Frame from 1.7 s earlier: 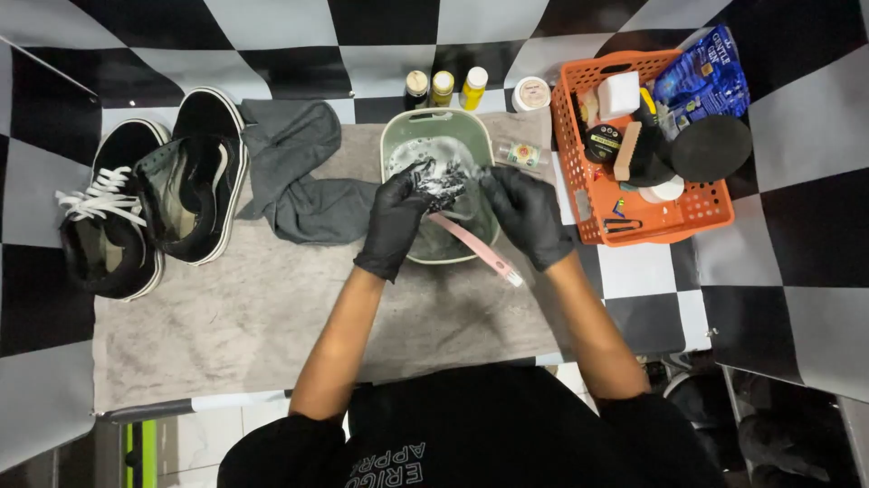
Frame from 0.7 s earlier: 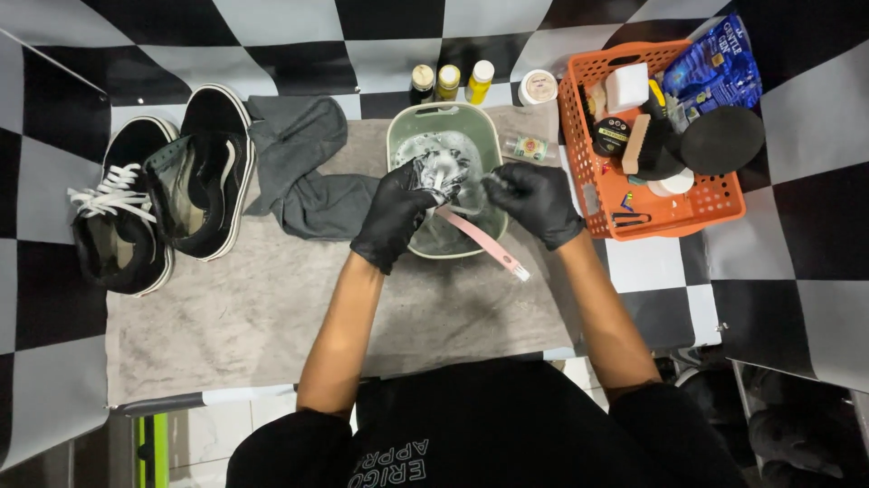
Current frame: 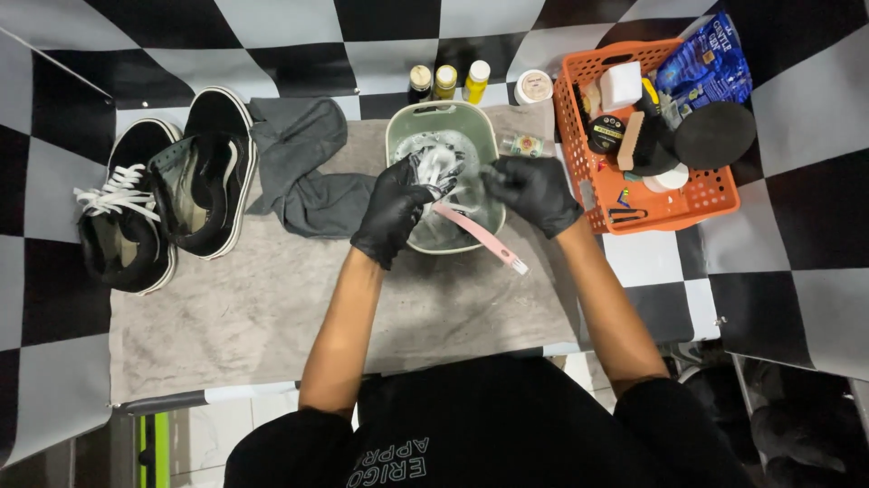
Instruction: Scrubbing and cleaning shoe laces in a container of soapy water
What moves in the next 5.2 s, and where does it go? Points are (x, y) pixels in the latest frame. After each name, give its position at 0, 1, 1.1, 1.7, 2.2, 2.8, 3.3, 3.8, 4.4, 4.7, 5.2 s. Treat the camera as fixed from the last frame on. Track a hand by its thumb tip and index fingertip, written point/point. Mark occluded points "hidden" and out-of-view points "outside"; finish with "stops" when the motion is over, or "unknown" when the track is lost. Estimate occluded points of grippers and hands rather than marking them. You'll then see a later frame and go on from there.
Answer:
small translucent gray toothbrush: (474, 174) (472, 153) (471, 156) (462, 149) (466, 148) (462, 149) (464, 142) (461, 147) (462, 151) (461, 148) (458, 144)
left hand: (450, 188)/(437, 151) (448, 182)/(438, 147) (442, 182)/(437, 153) (438, 177)/(425, 142) (442, 184)/(435, 143) (444, 172)/(434, 142) (442, 175)/(432, 146) (440, 174)/(430, 144) (435, 179)/(428, 146) stops
right hand: (478, 183)/(488, 168) (477, 160)/(475, 139) (475, 165)/(474, 141) (471, 159)/(468, 133) (472, 165)/(461, 139) (477, 158)/(474, 136) (474, 153)/(472, 134) (475, 160)/(475, 138) (474, 174)/(471, 149) (472, 168)/(470, 142) (469, 157)/(469, 132)

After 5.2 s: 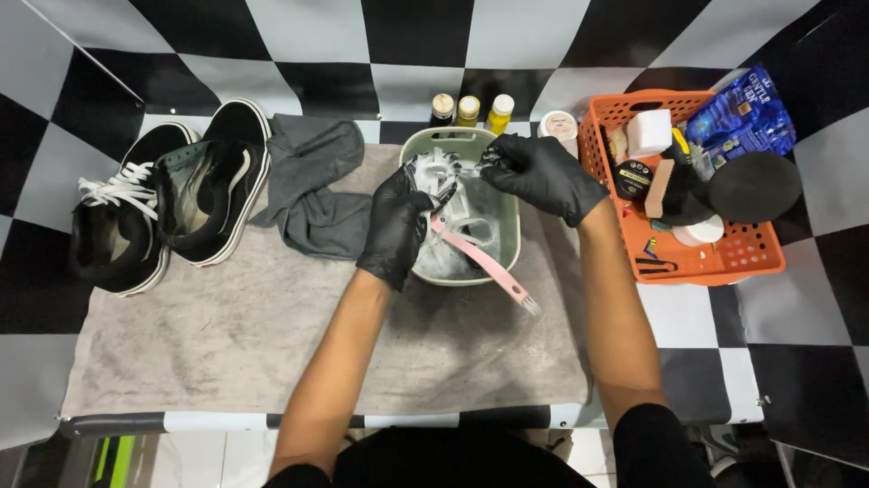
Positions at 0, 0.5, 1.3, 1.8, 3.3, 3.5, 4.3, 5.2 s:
white soapy shoelace: (434, 180) (446, 155) (440, 156) (444, 154) (444, 154) (445, 155) (448, 154) (458, 166)
small translucent gray toothbrush: (474, 167) (486, 153) (482, 158) (490, 141) (491, 141) (493, 139) (497, 147) (492, 109)
left hand: (443, 195)/(440, 159) (456, 155)/(453, 129) (457, 167)/(451, 136) (467, 163)/(454, 139) (465, 157)/(457, 126) (463, 161)/(455, 135) (464, 163)/(457, 139) (484, 180)/(474, 152)
right hand: (484, 181)/(487, 156) (498, 167)/(497, 147) (495, 169)/(496, 152) (502, 148)/(505, 125) (502, 156)/(504, 131) (505, 149)/(511, 126) (511, 163)/(515, 144) (467, 148)/(477, 142)

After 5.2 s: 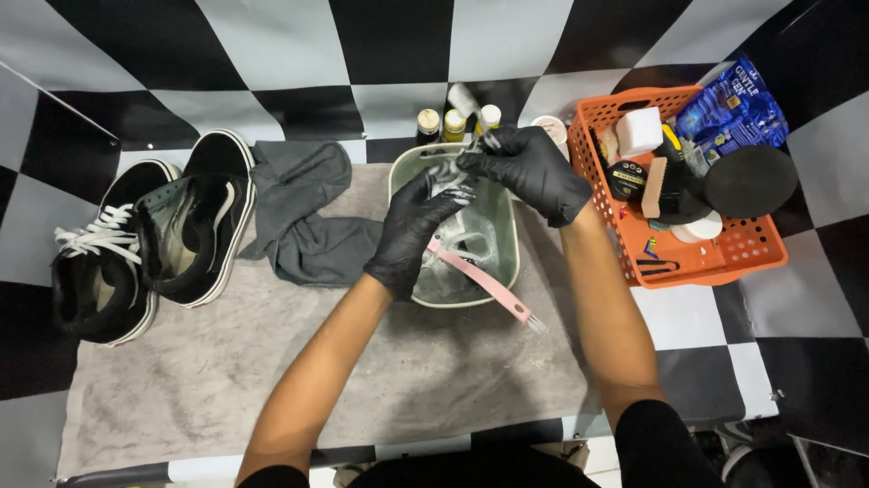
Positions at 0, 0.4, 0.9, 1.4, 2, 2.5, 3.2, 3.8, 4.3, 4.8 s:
small translucent gray toothbrush: (479, 123) (466, 145) (477, 157) (473, 150) (477, 171) (476, 171) (476, 167) (478, 173) (481, 152) (486, 139)
left hand: (478, 199)/(465, 170) (468, 183)/(463, 168) (451, 181)/(450, 167) (440, 175)/(442, 172) (453, 185)/(450, 165) stops
right hand: (457, 165)/(467, 158) (481, 149)/(484, 166) (491, 169)/(498, 164) (486, 165)/(492, 153) (482, 188)/(488, 170) (484, 188)/(490, 171) (484, 178)/(493, 164) (487, 189)/(492, 175) (493, 165)/(500, 160) (497, 147)/(499, 143)

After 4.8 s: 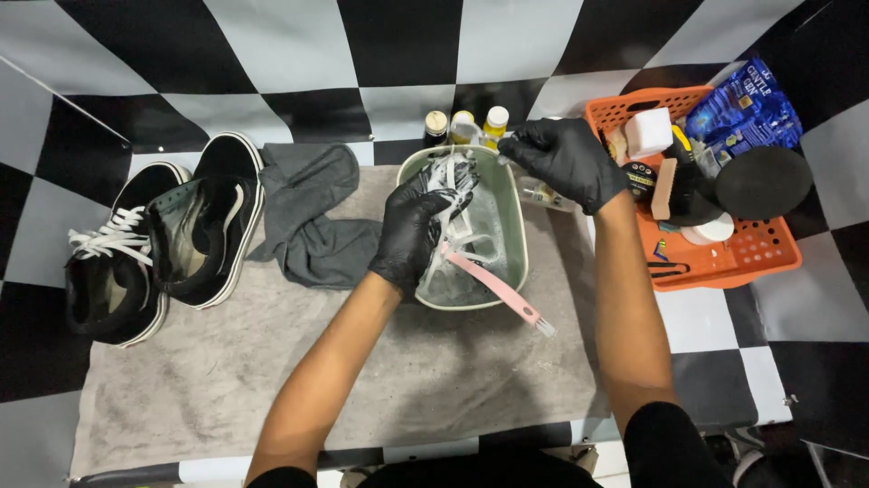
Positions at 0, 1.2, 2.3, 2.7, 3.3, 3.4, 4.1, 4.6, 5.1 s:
small translucent gray toothbrush: (493, 141) (489, 163) (488, 175) (484, 169) (487, 164) (483, 162) (488, 158) (485, 157) (478, 143)
right hand: (504, 150)/(506, 145) (498, 177)/(504, 164) (498, 189)/(504, 179) (500, 181)/(506, 167) (500, 172)/(505, 168) (495, 169)/(499, 167) (501, 169)/(506, 168) (497, 168)/(500, 160) (475, 175)/(486, 157)

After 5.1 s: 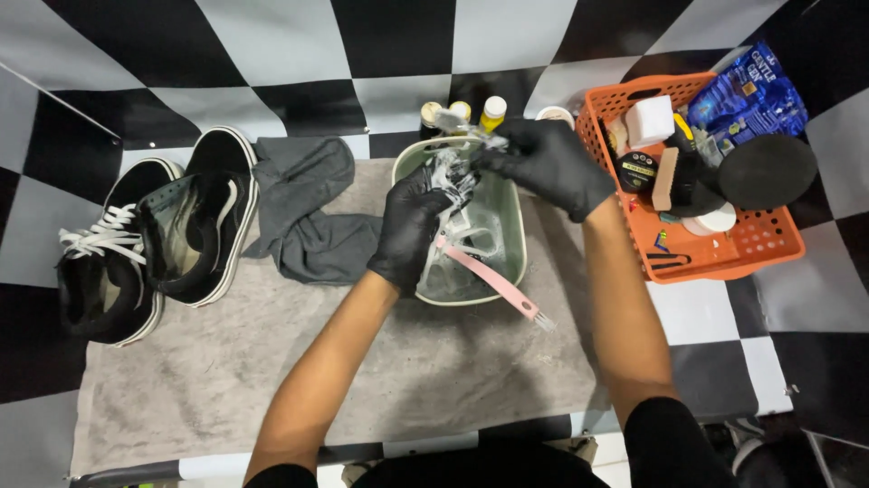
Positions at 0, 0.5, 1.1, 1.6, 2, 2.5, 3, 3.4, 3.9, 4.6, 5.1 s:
white soapy shoelace: (452, 180) (445, 169) (455, 168) (463, 150) (467, 153) (486, 175) (466, 168) (463, 170) (463, 164) (445, 152) (438, 154)
small translucent gray toothbrush: (474, 131) (450, 138) (463, 131) (502, 98) (498, 99) (485, 109) (494, 151) (492, 156) (493, 143) (512, 132) (506, 156)
left hand: (469, 188)/(466, 160) (459, 182)/(453, 154) (461, 174)/(448, 149) (479, 145)/(466, 128) (497, 164)/(477, 127) (497, 176)/(497, 161) (479, 180)/(474, 150) (473, 181)/(470, 153) (480, 175)/(475, 143) (468, 149)/(455, 133) (454, 132)/(442, 119)
right hand: (471, 165)/(482, 146) (449, 168)/(456, 148) (482, 170)/(477, 177) (478, 142)/(491, 137) (488, 133)/(495, 141) (490, 146)/(490, 137) (504, 160)/(507, 144) (499, 164)/(505, 154) (503, 153)/(514, 143) (523, 138)/(531, 132) (477, 205)/(475, 191)

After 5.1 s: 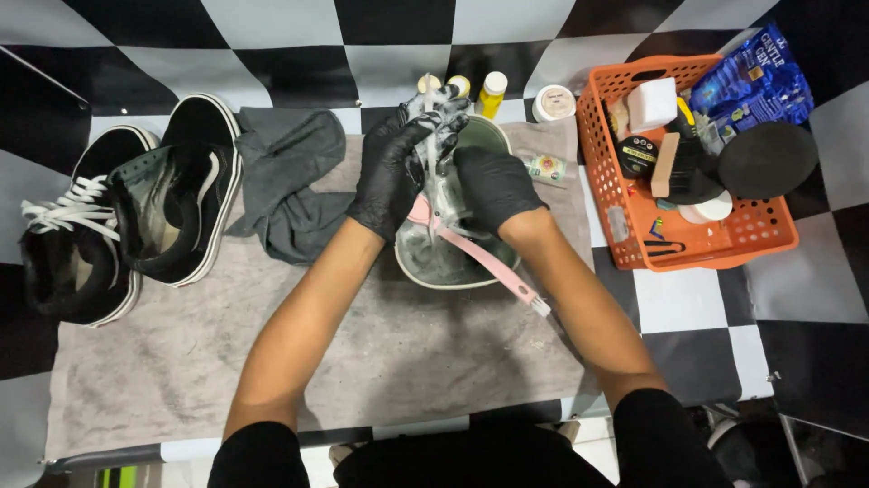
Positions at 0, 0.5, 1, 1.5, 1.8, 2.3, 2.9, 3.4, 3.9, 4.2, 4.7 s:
small translucent gray toothbrush: (507, 138) (501, 164) (492, 125) (487, 111) (488, 105) (484, 120) (486, 110) (482, 114) stops
left hand: (455, 109)/(442, 95) (461, 110)/(452, 97) (463, 137)/(454, 113) stops
right hand: (473, 188)/(472, 173) (527, 164)/(532, 143) (495, 143)/(507, 132) (497, 120)/(515, 112) (493, 116)/(512, 109) (483, 137)/(497, 119) (498, 122)/(513, 113) (487, 125)/(506, 120) (482, 146)/(495, 131) (488, 133)/(507, 122) (490, 132)/(508, 122)

